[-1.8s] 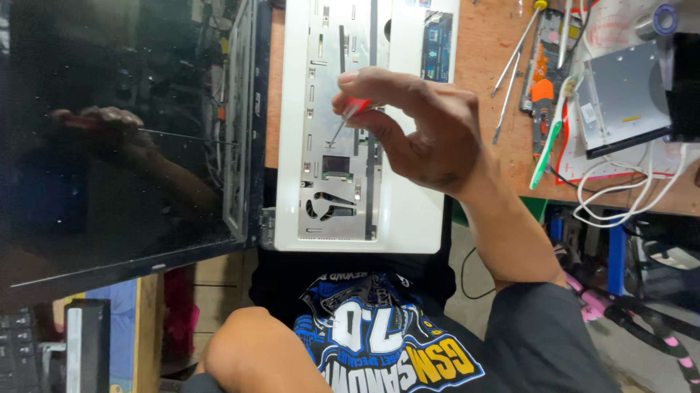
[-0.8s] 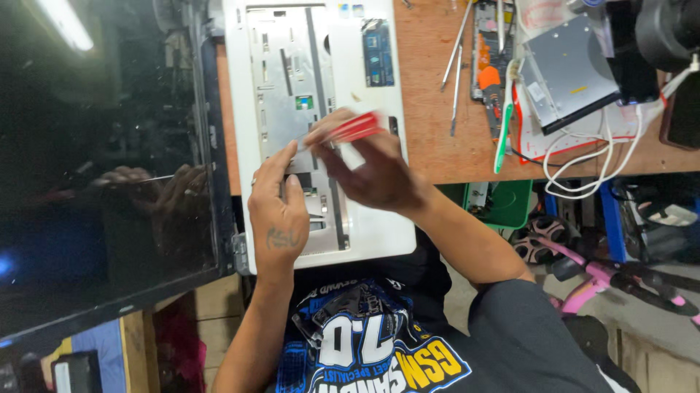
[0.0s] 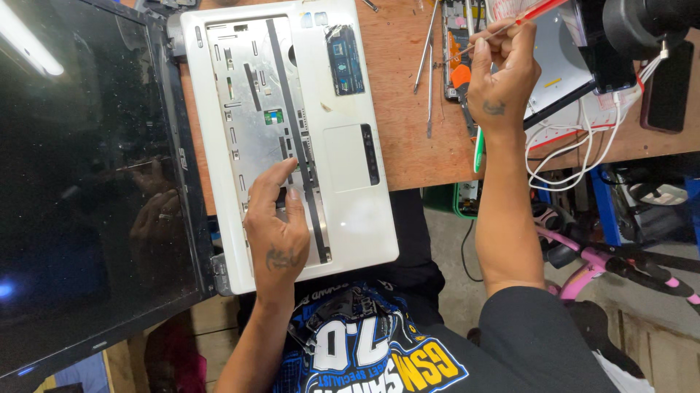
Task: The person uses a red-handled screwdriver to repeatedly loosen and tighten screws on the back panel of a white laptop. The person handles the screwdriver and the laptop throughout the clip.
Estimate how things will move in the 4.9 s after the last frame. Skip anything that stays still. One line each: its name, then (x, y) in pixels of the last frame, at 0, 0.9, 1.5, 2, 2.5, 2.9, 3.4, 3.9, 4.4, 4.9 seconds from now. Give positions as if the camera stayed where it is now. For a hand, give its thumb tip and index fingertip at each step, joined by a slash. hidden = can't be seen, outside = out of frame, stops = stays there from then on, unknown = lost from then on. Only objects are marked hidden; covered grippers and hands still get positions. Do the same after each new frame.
red-handled screwdriver: (514, 23) (514, 21) (543, 48) (506, 141) (491, 142) (461, 149) (429, 176) (424, 150) (318, 176) (290, 189)
left hand: (290, 192)/(292, 161) (309, 190)/(310, 165) (339, 167)/(338, 146) (372, 174)/(364, 149) (360, 183)/(364, 174) (346, 188)/(349, 181) (340, 200)/(343, 191) (298, 203)/(282, 172) (229, 233)/(217, 198) (230, 241)/(217, 201)
right hand: (482, 39)/(493, 31) (481, 40)/(489, 32) (479, 65)/(500, 57) (437, 153)/(461, 140) (425, 160)/(442, 144) (400, 170)/(409, 153) (376, 186)/(375, 178) (366, 167)/(364, 154) (287, 190)/(273, 180) (269, 206)/(252, 199)

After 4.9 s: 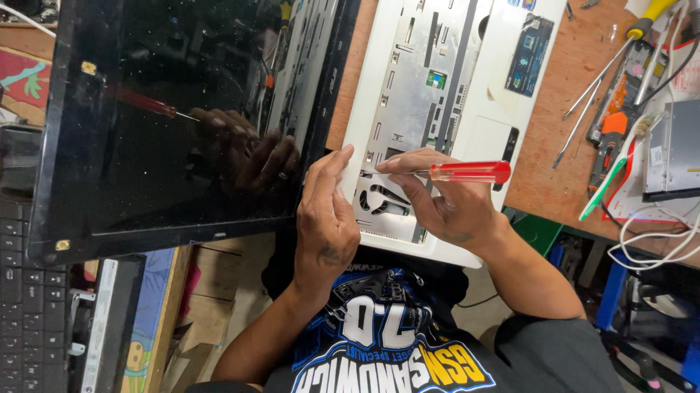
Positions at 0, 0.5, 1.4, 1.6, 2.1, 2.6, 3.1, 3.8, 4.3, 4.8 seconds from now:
red-handled screwdriver: (437, 171) (431, 167) (421, 160) (429, 161) (504, 159) (530, 148) (544, 160) (539, 179) (570, 162) (446, 154)
left hand: (335, 190)/(346, 145) (335, 195)/(344, 149) (334, 195)/(343, 150) (334, 196)/(343, 150) (361, 186)/(358, 161) (380, 179)/(380, 168) (384, 174)/(391, 161) (380, 168)/(378, 156) (351, 153)/(350, 141) (358, 157)/(353, 148)
right hand: (398, 176)/(397, 164) (392, 173)/(391, 161) (387, 175)/(389, 171) (391, 174)/(390, 161) (426, 170)/(428, 160) (440, 168)/(452, 150) (442, 166)/(464, 153) (444, 172)/(466, 160) (485, 159)/(505, 144) (408, 157)/(418, 136)

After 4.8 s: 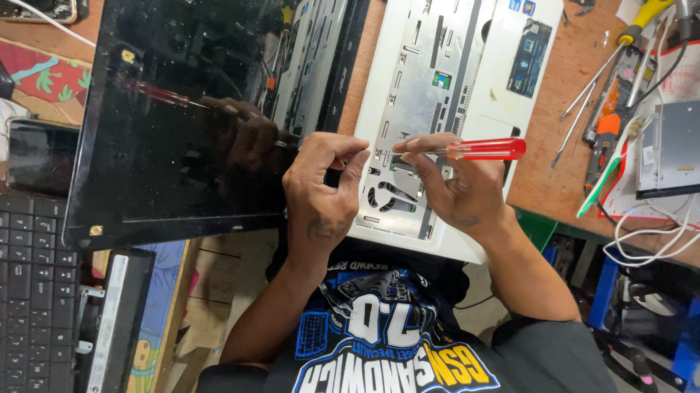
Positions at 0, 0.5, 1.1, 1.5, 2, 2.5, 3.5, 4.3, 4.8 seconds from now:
red-handled screwdriver: (454, 151) (513, 159) (498, 187) (487, 192) hidden hidden hidden (521, 218) (502, 205)
left hand: (368, 153)/(363, 143) (374, 152)/(371, 147) (397, 165)/(390, 159) (460, 182)/(473, 173) (507, 263)/(540, 246) (519, 226)/(551, 223) (552, 231)/(571, 225) (542, 235)/(564, 222) (530, 228)/(543, 223)
right hand: (416, 154)/(428, 132) (458, 169)/(478, 169) (451, 193)/(495, 173) (446, 191)/(456, 181) (450, 203)/(461, 180) (447, 188)/(459, 177) (451, 194)/(462, 184) (449, 193)/(464, 180) (444, 187)/(447, 175)

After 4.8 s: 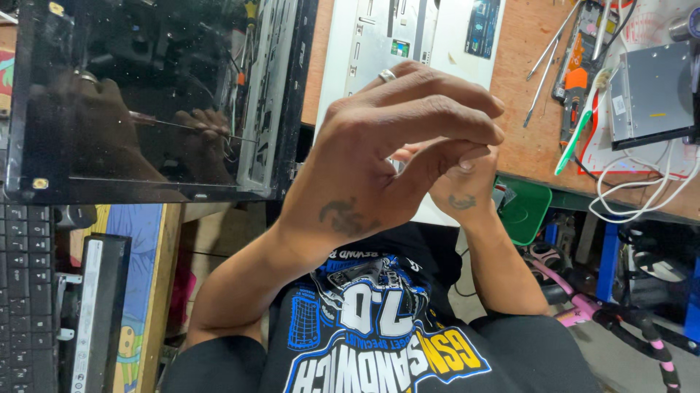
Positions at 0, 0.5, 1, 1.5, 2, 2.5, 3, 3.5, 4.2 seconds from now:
red-handled screwdriver: (466, 155) (454, 150) (443, 146) (459, 134) (541, 153) (500, 94) (440, 74) (431, 75) (509, 155)
left hand: (470, 151)/(479, 141) (477, 163)/(501, 146) (371, 147)/(376, 132) (353, 149)/(350, 143) (352, 145)/(349, 138) (356, 152)/(350, 144) (355, 150)/(350, 143) (349, 149)/(346, 141) (332, 132)/(330, 126)
right hand: (418, 153)/(419, 141) (424, 159)/(435, 140) (408, 157)/(414, 146) (412, 146)/(418, 142) (467, 150)/(484, 135) (436, 102)/(452, 88) (397, 88)/(400, 79) (389, 86)/(392, 81) (441, 160)/(458, 137)

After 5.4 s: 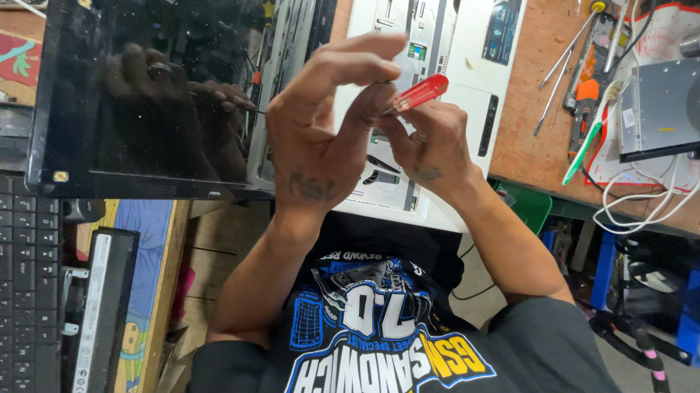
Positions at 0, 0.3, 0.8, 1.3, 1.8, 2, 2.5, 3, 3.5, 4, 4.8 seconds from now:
red-handled screwdriver: (402, 102) (435, 88) (391, 89) (420, 54) (424, 62) (420, 67) (410, 60) (397, 82) (401, 83) (477, 82) (490, 221)
left hand: (388, 88)/(388, 77) (405, 104)/(424, 90) (421, 95)/(402, 116) (439, 70)/(420, 78) (429, 77)/(438, 27) (430, 68)/(429, 57) (409, 84)/(406, 44) (397, 95)/(406, 61) (395, 103)/(386, 56) (373, 170)/(372, 162) (400, 200)/(403, 193)
right hand: (385, 118)/(383, 109) (395, 124)/(384, 123) (374, 121)/(381, 124) (383, 114)/(378, 103) (395, 120)/(379, 105) (385, 124)/(375, 101) (386, 107)/(380, 98) (364, 110)/(377, 101) (368, 105)/(382, 109) (406, 106)/(409, 99) (438, 211)/(450, 206)

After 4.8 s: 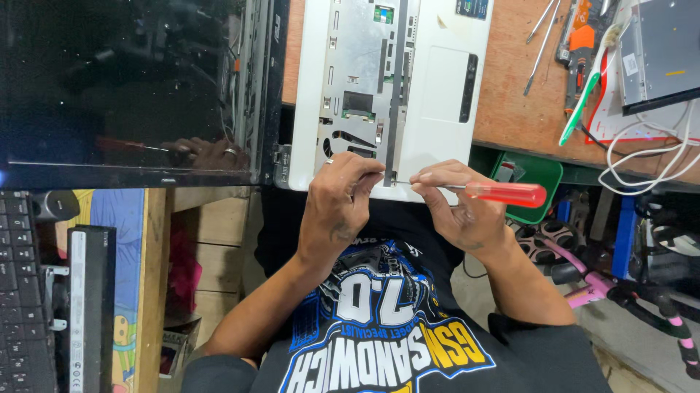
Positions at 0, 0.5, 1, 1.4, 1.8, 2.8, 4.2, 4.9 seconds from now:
red-handled screwdriver: (470, 189) (459, 206) (441, 199) (455, 197) (465, 196) (450, 179) (450, 181) (441, 181)
left hand: (376, 176)/(378, 169) (374, 172)/(376, 162) (407, 196)/(448, 166) (410, 277)/(481, 196) (446, 217)/(507, 190) (436, 207)/(483, 168) (439, 194)/(463, 164) (426, 200)/(455, 171)
right hand: (416, 184)/(426, 176) (408, 190)/(415, 182) (410, 189)/(410, 179) (414, 190)/(419, 180) (422, 193)/(418, 188) (416, 185)/(417, 179) (417, 186)/(422, 189) (420, 183)/(421, 180)

